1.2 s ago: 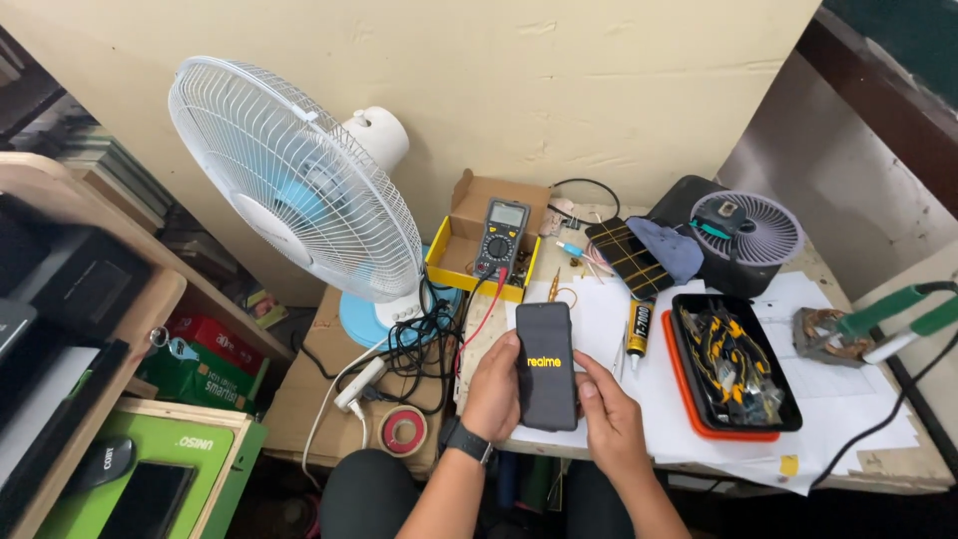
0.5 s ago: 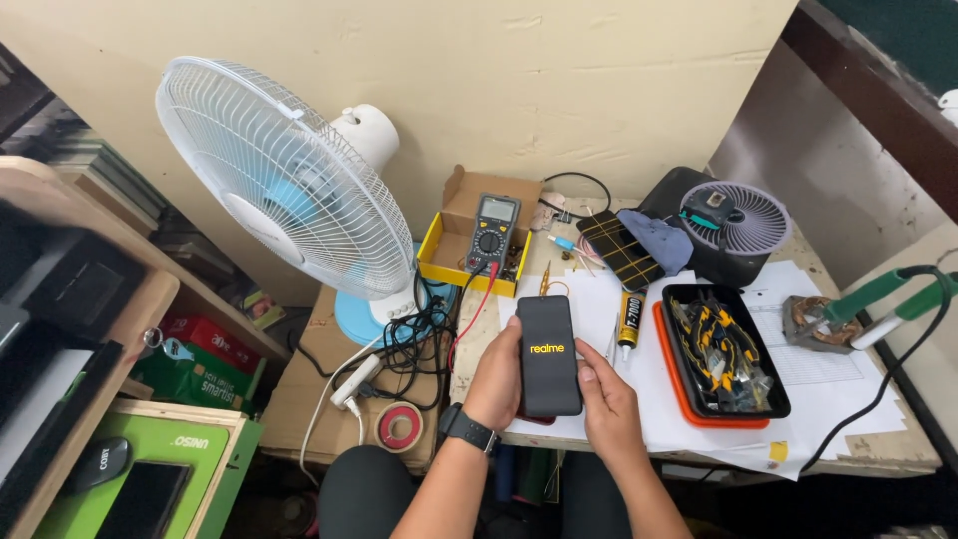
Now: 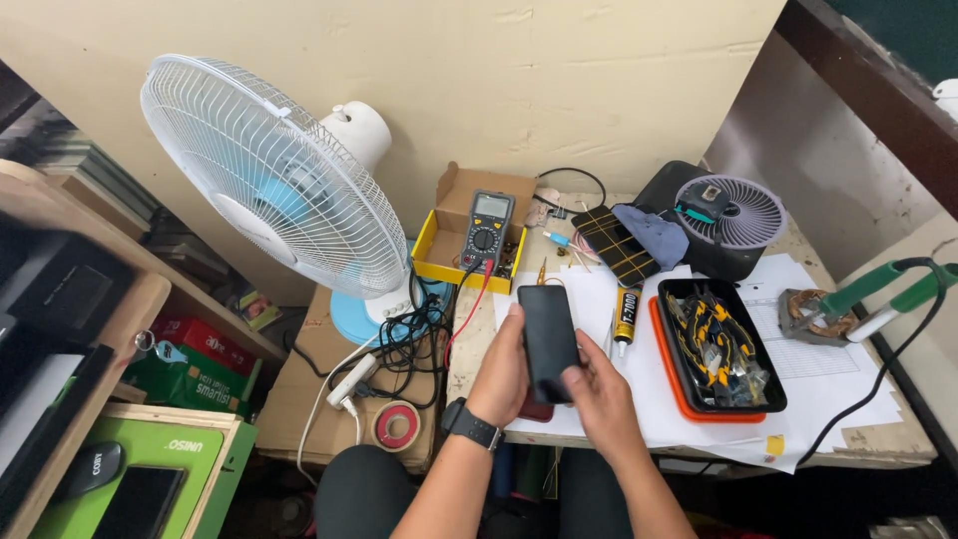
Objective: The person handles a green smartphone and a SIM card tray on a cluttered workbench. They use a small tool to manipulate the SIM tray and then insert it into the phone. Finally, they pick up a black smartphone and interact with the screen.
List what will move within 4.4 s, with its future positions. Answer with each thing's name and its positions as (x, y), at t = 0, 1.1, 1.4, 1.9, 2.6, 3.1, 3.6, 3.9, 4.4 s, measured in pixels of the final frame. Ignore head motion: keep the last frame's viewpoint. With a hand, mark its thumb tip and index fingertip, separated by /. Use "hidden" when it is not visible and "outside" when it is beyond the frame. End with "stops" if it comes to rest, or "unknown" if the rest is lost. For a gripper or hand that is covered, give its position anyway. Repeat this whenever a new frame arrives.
green smartphone with black screen: (551, 343) (550, 346) (570, 332) (550, 359) (520, 391) (515, 395) (491, 393) (488, 390) (492, 383)
maroon phone case: (536, 401) (536, 401) (536, 401) (498, 390) (493, 405) (483, 411) (467, 403) (463, 397) (467, 387)
left hand: (516, 306)/(547, 296) (514, 348)/(509, 325) (503, 354)/(498, 318) (489, 342)/(502, 319) (493, 367)/(493, 327) (486, 363)/(488, 329) (443, 358)/(445, 327) (443, 358)/(444, 329) (448, 355)/(452, 326)
right hand: (567, 372)/(578, 332) (546, 388)/(569, 333) (573, 374)/(584, 329) (554, 412)/(568, 344) (518, 443)/(547, 362) (506, 448)/(542, 378) (555, 429)/(543, 402) (549, 423)/(538, 400) (528, 437)/(524, 414)

